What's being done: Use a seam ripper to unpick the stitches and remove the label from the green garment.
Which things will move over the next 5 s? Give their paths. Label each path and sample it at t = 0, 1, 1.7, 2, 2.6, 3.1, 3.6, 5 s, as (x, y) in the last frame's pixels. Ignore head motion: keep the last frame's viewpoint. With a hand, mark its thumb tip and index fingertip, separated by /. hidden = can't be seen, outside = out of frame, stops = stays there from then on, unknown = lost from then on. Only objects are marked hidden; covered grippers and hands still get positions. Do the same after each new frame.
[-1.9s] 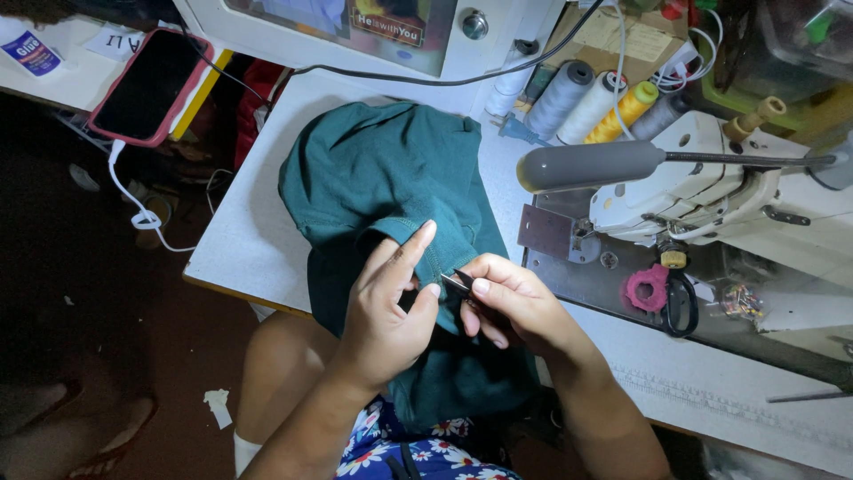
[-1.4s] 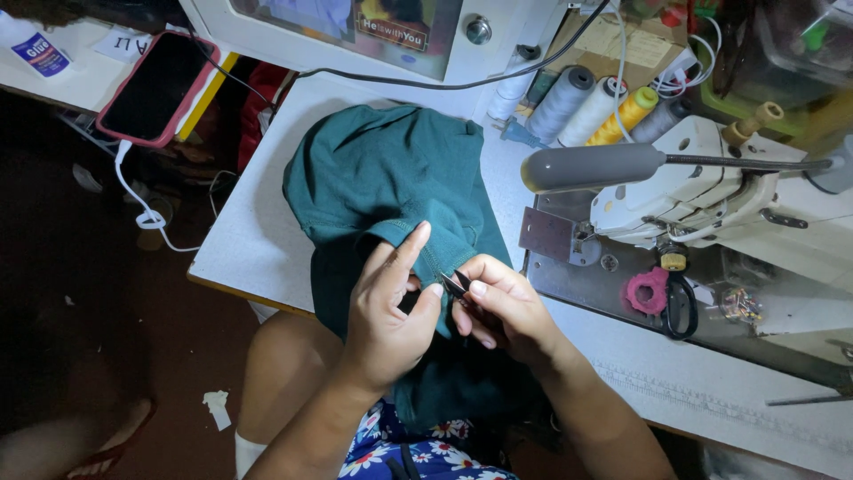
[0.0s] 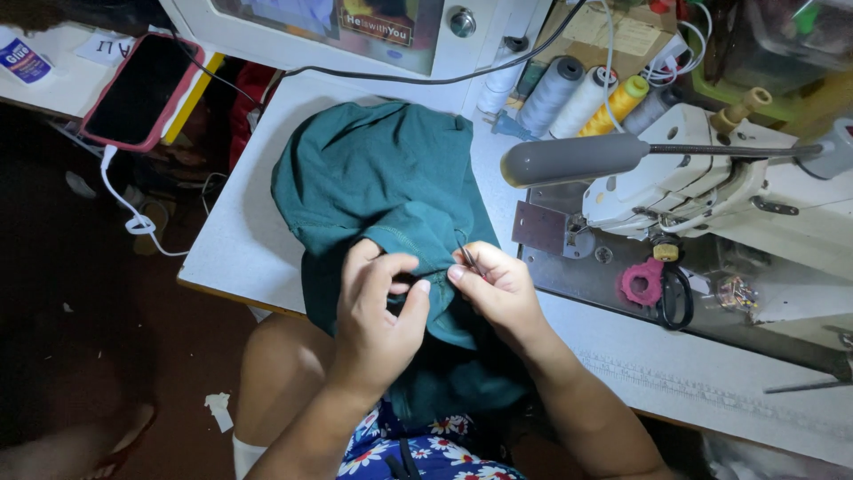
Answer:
red-handled thread snips: (469, 260) (470, 269) (481, 261) (475, 268) (462, 289) stops
left hand: (424, 283)/(418, 259) (422, 283)/(427, 290) (434, 291)/(434, 259) (429, 285)/(417, 247) (433, 290)/(417, 247) (437, 291)/(421, 249) (429, 287)/(420, 248) (437, 291)/(423, 254)
right hand: (454, 269)/(455, 272) (450, 278)/(442, 286) (461, 269)/(457, 266) (471, 282)/(469, 245) (461, 297)/(468, 267) stops

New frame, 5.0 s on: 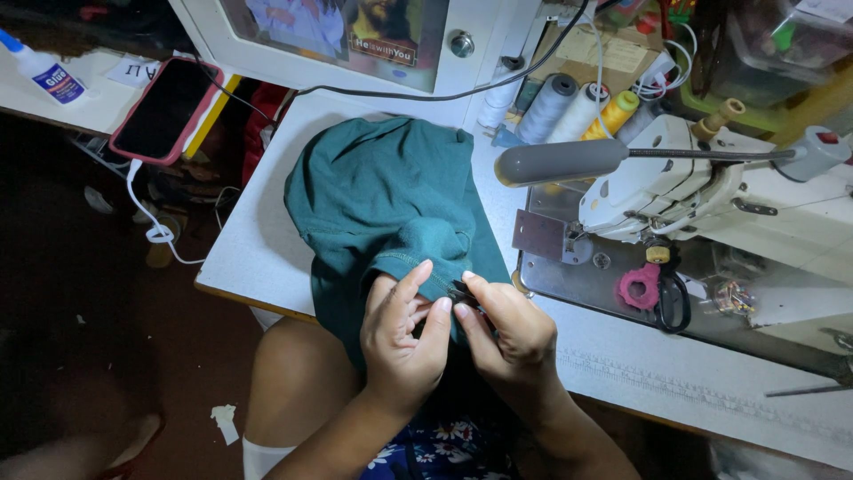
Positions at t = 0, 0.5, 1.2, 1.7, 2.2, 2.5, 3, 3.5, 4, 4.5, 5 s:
red-handled thread snips: (462, 295) (461, 296) (465, 296) (465, 296) (463, 295) (459, 294) (456, 288) (489, 284) (487, 271) stops
left hand: (441, 302)/(428, 266) (437, 301)/(423, 267) (432, 300)/(423, 259) (433, 301)/(427, 260) (438, 302)/(423, 261) (439, 303)/(425, 264) (438, 304)/(427, 269) (434, 300)/(419, 251) (446, 291)/(448, 295) (439, 289)/(441, 303) (437, 289)/(444, 301)
right hand: (463, 305)/(468, 278) (461, 305)/(464, 281) (467, 303)/(469, 283) (467, 305)/(467, 281) (462, 304)/(466, 279) (458, 303)/(462, 278) (463, 301)/(461, 284) (461, 297)/(455, 261) (462, 279)/(457, 284) (466, 283)/(458, 285) (466, 287)/(460, 288)

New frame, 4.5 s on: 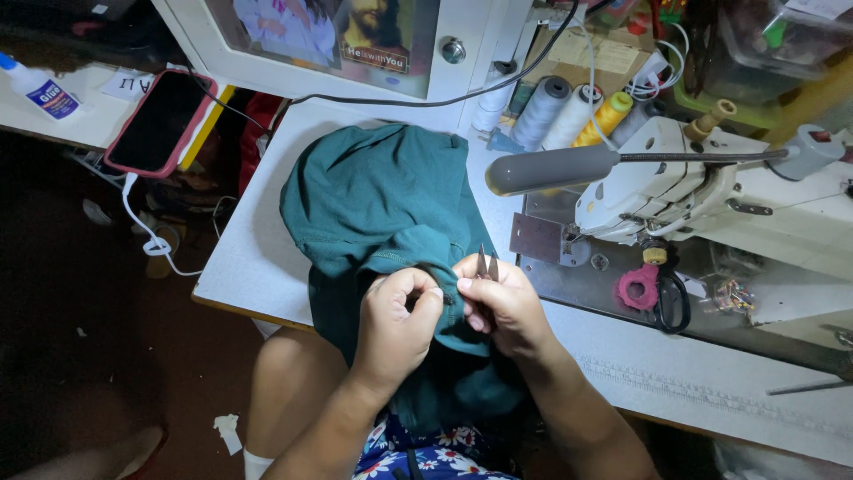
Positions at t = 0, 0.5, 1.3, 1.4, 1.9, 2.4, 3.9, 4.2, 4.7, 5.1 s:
green garment: (396, 241) (395, 243) (393, 246) (392, 246) (395, 247) (396, 247) (417, 240) (405, 230) stops
red-handled thread snips: (486, 268) (488, 270) (475, 263) (473, 262) (481, 260) (477, 265) (535, 264) (555, 268) (575, 281) (575, 281)
small white paper wrapper: (693, 287) (693, 287) (693, 287) (693, 287) (693, 287) (693, 287) (693, 287) (693, 287) (687, 262) (677, 270)
left hand: (434, 289)/(436, 302) (432, 288)/(439, 300) (421, 290)/(420, 303) (417, 291)/(418, 302) (420, 289)/(425, 305) (439, 287)/(434, 303) (423, 278)/(424, 281) (408, 272)/(406, 270) stops
right hand: (461, 282)/(453, 284) (461, 286)/(455, 287) (447, 278)/(444, 283) (452, 272)/(448, 283) (454, 268)/(452, 277) (450, 276)/(447, 283) (530, 275)/(534, 248) (559, 285)/(565, 257) (704, 278)/(700, 256) (695, 272)/(690, 271)

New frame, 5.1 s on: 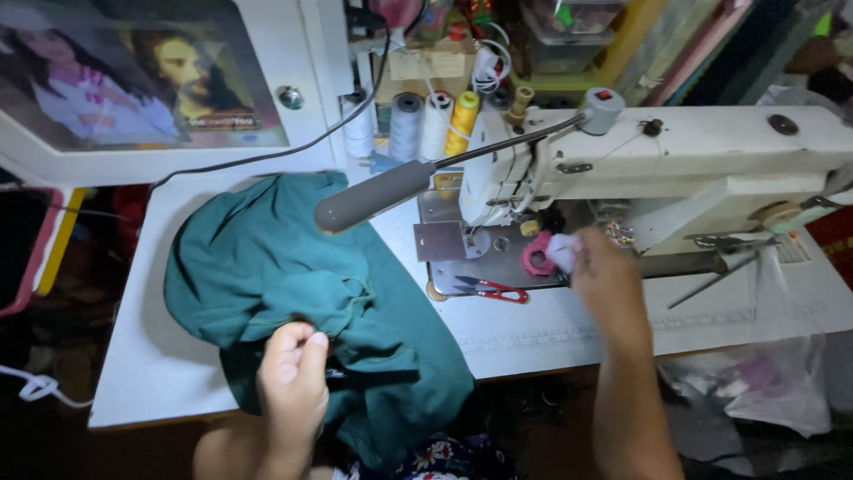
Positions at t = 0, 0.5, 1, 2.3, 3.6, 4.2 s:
green garment: (307, 300) (305, 300) (297, 303) (292, 305) (296, 302) (280, 296)
small white paper wrapper: (562, 251) (384, 303) (377, 293) (467, 271) (438, 280) (438, 280)
metal razor blade: hidden hidden hidden hidden (332, 276) (359, 272)
left hand: (318, 336)/(319, 340) (312, 328)/(315, 342) (319, 331)/(324, 342) (275, 327)/(275, 333) (305, 308)/(307, 312) (314, 290)/(314, 299)
right hand: (577, 248)/(575, 247) (409, 297)/(397, 299) (391, 315)/(380, 292) (466, 276)/(468, 274) (334, 283)/(333, 278) (351, 278)/(350, 282)

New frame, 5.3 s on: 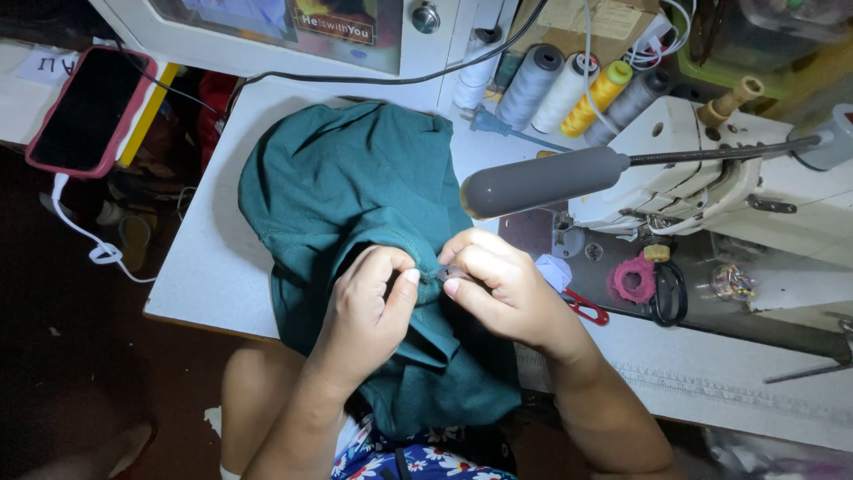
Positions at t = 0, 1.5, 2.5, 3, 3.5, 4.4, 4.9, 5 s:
metal razor blade: (450, 275) (439, 287) (424, 285) (420, 286) (419, 286) (416, 287) (432, 280) (435, 275)
left hand: (408, 267)/(416, 277) (395, 287)/(395, 299) (397, 291)/(396, 303) (397, 291)/(395, 302) stops
right hand: (447, 276)/(457, 288) (435, 292)/(446, 305) (420, 287)/(431, 297) (421, 289)/(428, 297) (422, 286)/(432, 299) (418, 289)/(426, 301) (429, 283)/(442, 298) (430, 281)/(445, 296)

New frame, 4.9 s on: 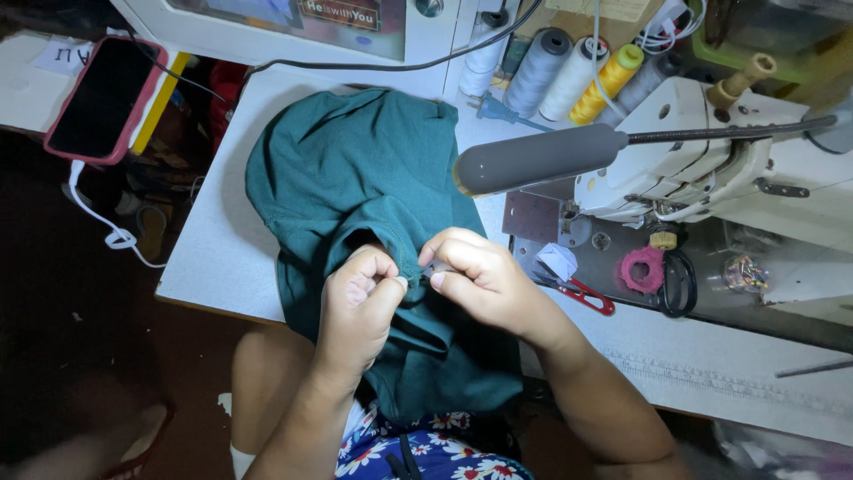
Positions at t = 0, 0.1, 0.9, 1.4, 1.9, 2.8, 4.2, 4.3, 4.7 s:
metal razor blade: (436, 269) (439, 265) (445, 259) (436, 273) (442, 257) (419, 286) (423, 281) (431, 268) (430, 263)
left hand: (396, 282)/(398, 289) (395, 280)/(395, 287) (396, 271)/(398, 281) (389, 271)/(392, 286) (383, 281)/(381, 300) (385, 292)/(384, 308) (386, 294)/(385, 304) (387, 291)/(384, 300) (382, 279)/(385, 294)
right hand: (432, 272)/(446, 288) (433, 270)/(448, 286) (439, 268)/(442, 278) (435, 278)/(437, 288) (446, 256)/(441, 267) (423, 298)/(436, 307) (425, 286)/(442, 301) (435, 276)/(445, 293) (432, 279)/(427, 294)

